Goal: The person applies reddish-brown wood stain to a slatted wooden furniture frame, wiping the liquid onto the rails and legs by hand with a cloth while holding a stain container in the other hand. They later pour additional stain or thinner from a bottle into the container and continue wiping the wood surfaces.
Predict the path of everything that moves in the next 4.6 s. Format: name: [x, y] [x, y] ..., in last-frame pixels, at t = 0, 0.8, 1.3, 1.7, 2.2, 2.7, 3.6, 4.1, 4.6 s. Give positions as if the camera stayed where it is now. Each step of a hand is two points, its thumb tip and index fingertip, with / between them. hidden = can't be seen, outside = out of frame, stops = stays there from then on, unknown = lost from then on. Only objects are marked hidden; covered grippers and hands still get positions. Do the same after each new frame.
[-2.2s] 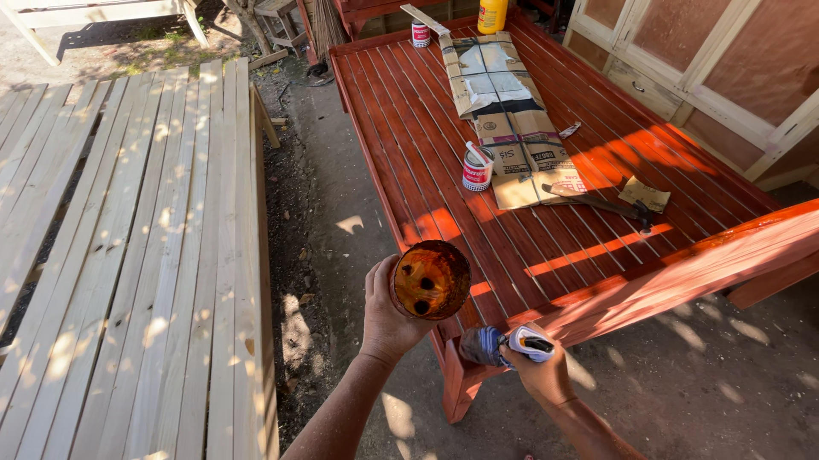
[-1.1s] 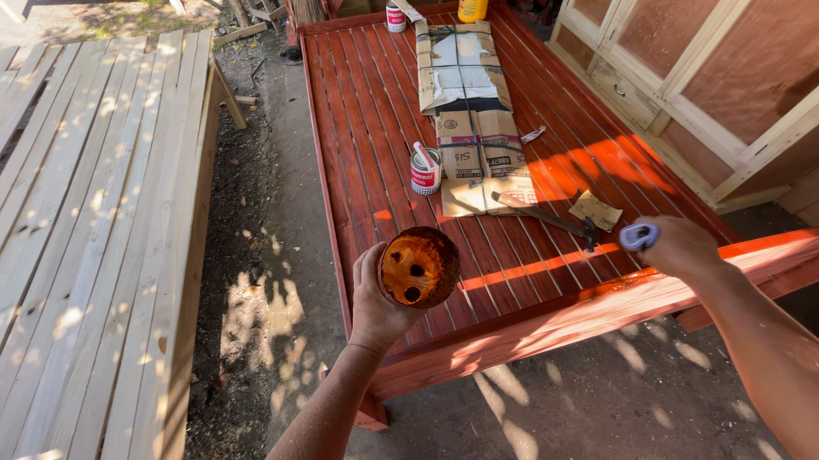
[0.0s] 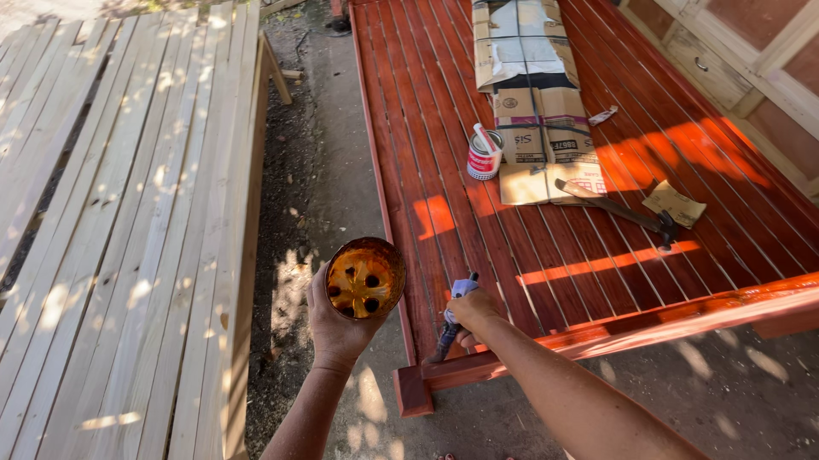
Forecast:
cut plastic stain container: [365, 280] [567, 215] [637, 196] [625, 195] [694, 177] [804, 178] outside outside outside
brush wrapped in a blue sock: [454, 316] [682, 261] outside [724, 248] [754, 254] outside outside outside outside
left hand: [388, 306]/[328, 263] [584, 244]/[540, 195] [655, 224]/[610, 172] [641, 226]/[599, 174] [711, 206]/[669, 153] outside/[777, 155] outside outside outside
right hand: [450, 303]/[455, 313] [680, 243]/[677, 247] outside [713, 256]/[712, 247] [755, 236]/[746, 237] outside outside outside outside

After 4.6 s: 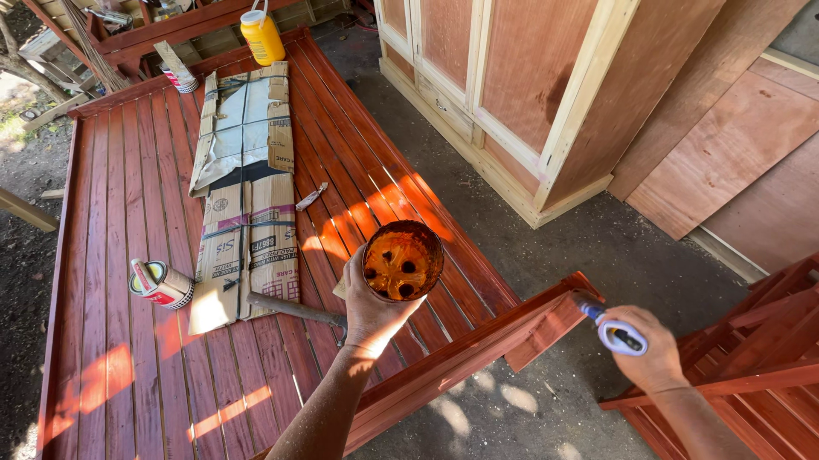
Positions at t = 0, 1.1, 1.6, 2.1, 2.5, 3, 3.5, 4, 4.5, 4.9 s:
cut plastic stain container: [402, 262] [396, 264] [391, 268] [350, 291] [257, 343] outside outside outside outside outside
brush wrapped in a blue sock: [612, 328] [606, 336] [598, 316] [587, 284] [497, 328] [317, 429] outside outside outside [247, 404]
left hand: [427, 290]/[372, 244] [423, 292]/[367, 248] [419, 297]/[362, 253] [378, 318]/[313, 279] [296, 367]/[215, 334] outside outside outside outside outside
right hand: [602, 335]/[602, 322] [604, 354]/[602, 337] [598, 328]/[594, 311] [573, 287]/[581, 280] [480, 332]/[490, 326] [306, 441]/[317, 435] outside outside outside [242, 404]/[249, 385]

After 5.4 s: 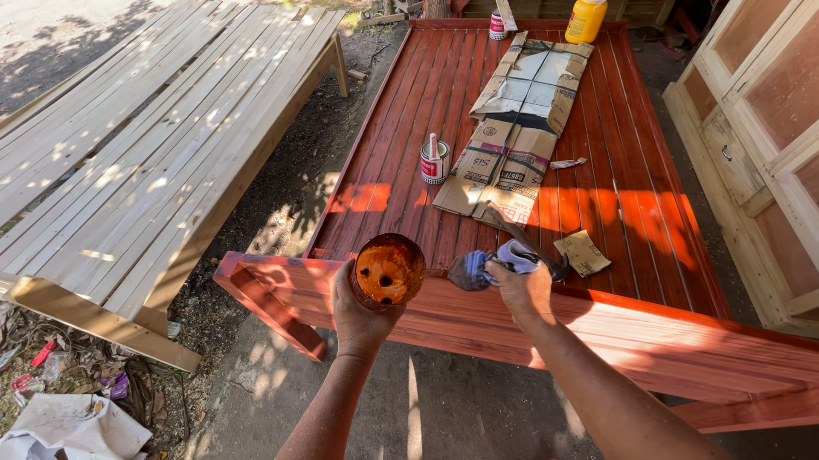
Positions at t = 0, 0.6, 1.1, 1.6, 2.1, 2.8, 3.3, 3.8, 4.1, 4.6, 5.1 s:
cut plastic stain container: [388, 271] [426, 262] [429, 258] [406, 258] [348, 277] [518, 249] [643, 265] [717, 307] [723, 304] [750, 301] [768, 297]
brush wrapped in a blue sock: [494, 264] [586, 288] [526, 341] [621, 297] [421, 284] [689, 326] outside outside outside outside [802, 322]
left hand: [402, 300]/[352, 261] [441, 293]/[391, 246] [443, 287]/[399, 244] [425, 287]/[373, 244] [377, 297]/[335, 272] [533, 277]/[492, 227] [661, 298]/[614, 239] [722, 337]/[686, 261] [723, 339]/[689, 259] [759, 325]/[753, 260] [777, 329]/[773, 268]
right hand: [491, 267]/[502, 257] [580, 287]/[590, 277] [519, 370]/[515, 349] [615, 300]/[629, 285] [411, 291]/[417, 280] [705, 321]/[706, 320] outside outside outside outside [784, 323]/[786, 308]

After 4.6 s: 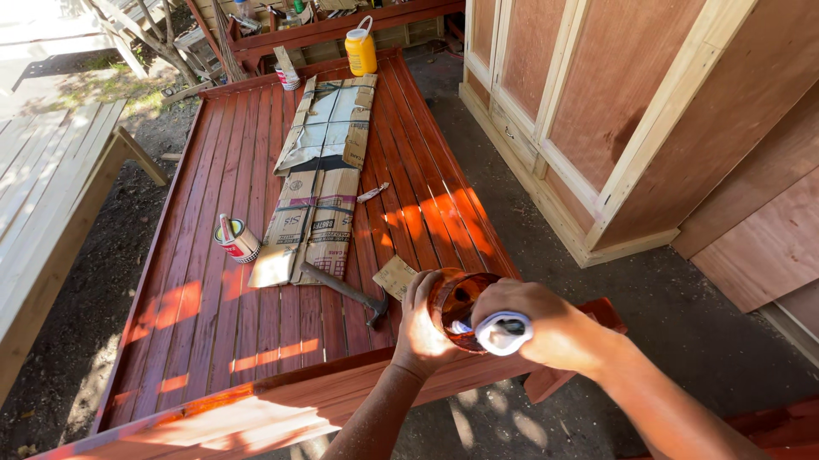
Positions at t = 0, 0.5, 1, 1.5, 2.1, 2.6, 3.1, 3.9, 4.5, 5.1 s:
cut plastic stain container: [463, 310] [471, 305] [562, 307] outside outside outside outside outside outside outside
brush wrapped in a blue sock: [496, 331] [483, 327] [589, 298] outside outside outside outside outside outside outside
left hand: [479, 327]/[450, 275] [485, 329]/[464, 277] [587, 341]/[566, 271] outside outside outside outside outside outside outside
right hand: [487, 341]/[480, 327] [473, 330]/[467, 319] [590, 303]/[590, 276] outside outside outside outside outside outside outside

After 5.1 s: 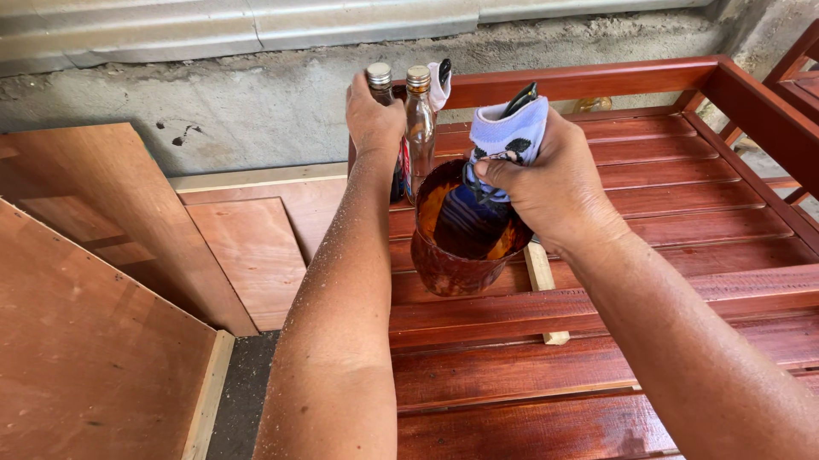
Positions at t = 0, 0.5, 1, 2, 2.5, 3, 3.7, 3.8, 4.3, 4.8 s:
cut plastic stain container: [468, 233] [497, 240] [601, 366] [634, 391] [710, 459] outside stops
brush wrapped in a blue sock: [493, 172] [573, 195] [731, 374] [794, 417] outside hidden hidden hidden hidden hidden
glass varnish bottle with red label: [393, 147] [377, 128] [516, 235] hidden hidden hidden outside outside outside outside
silver screw cap: [379, 74] [356, 46] [649, 101] hidden hidden hidden hidden hidden hidden outside
left hand: [399, 93]/[365, 60] [387, 45]/[348, 24] [489, 46]/[441, 19] outside unknown
right hand: [477, 165]/[487, 127] [519, 167]/[537, 121] [618, 302]/[626, 262] [657, 332]/[658, 300] unknown

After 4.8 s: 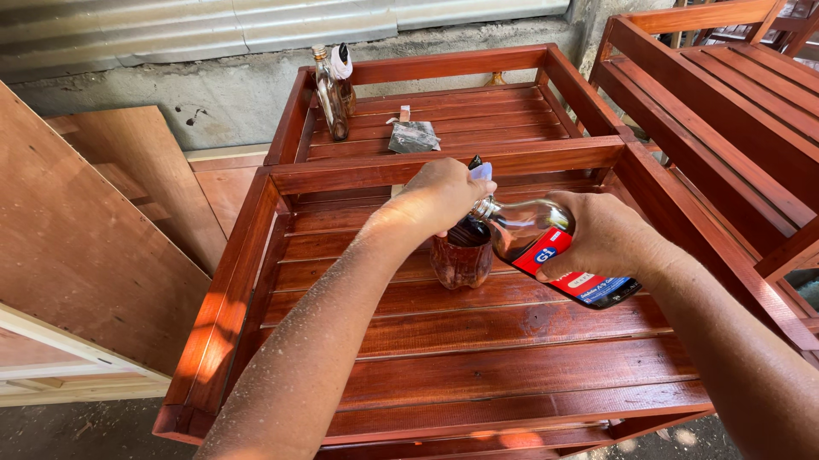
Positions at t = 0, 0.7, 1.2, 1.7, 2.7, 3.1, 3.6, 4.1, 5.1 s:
glass varnish bottle with red label: [557, 249] [554, 253] [563, 262] [563, 263] [562, 257] [562, 258] [561, 257] [562, 258] [560, 266]
silver screw cap: [481, 206] [455, 195] [438, 188] [410, 189] [416, 193] [420, 196] [424, 201] [427, 198] [431, 213]
left hand: [494, 186]/[468, 205] [495, 168]/[469, 197] [449, 159]/[445, 180] [416, 165]/[420, 177] [419, 187]/[427, 181] [424, 184]/[428, 184] [425, 186]/[432, 196] [426, 178]/[434, 203] [435, 198]/[439, 202]
right hand: [542, 279]/[542, 219] [539, 283]/[535, 227] [565, 291]/[557, 235] [566, 295]/[560, 244] [566, 289]/[556, 237] [565, 289]/[556, 238] [566, 287]/[555, 237] [568, 287]/[551, 236] [555, 292]/[552, 241]

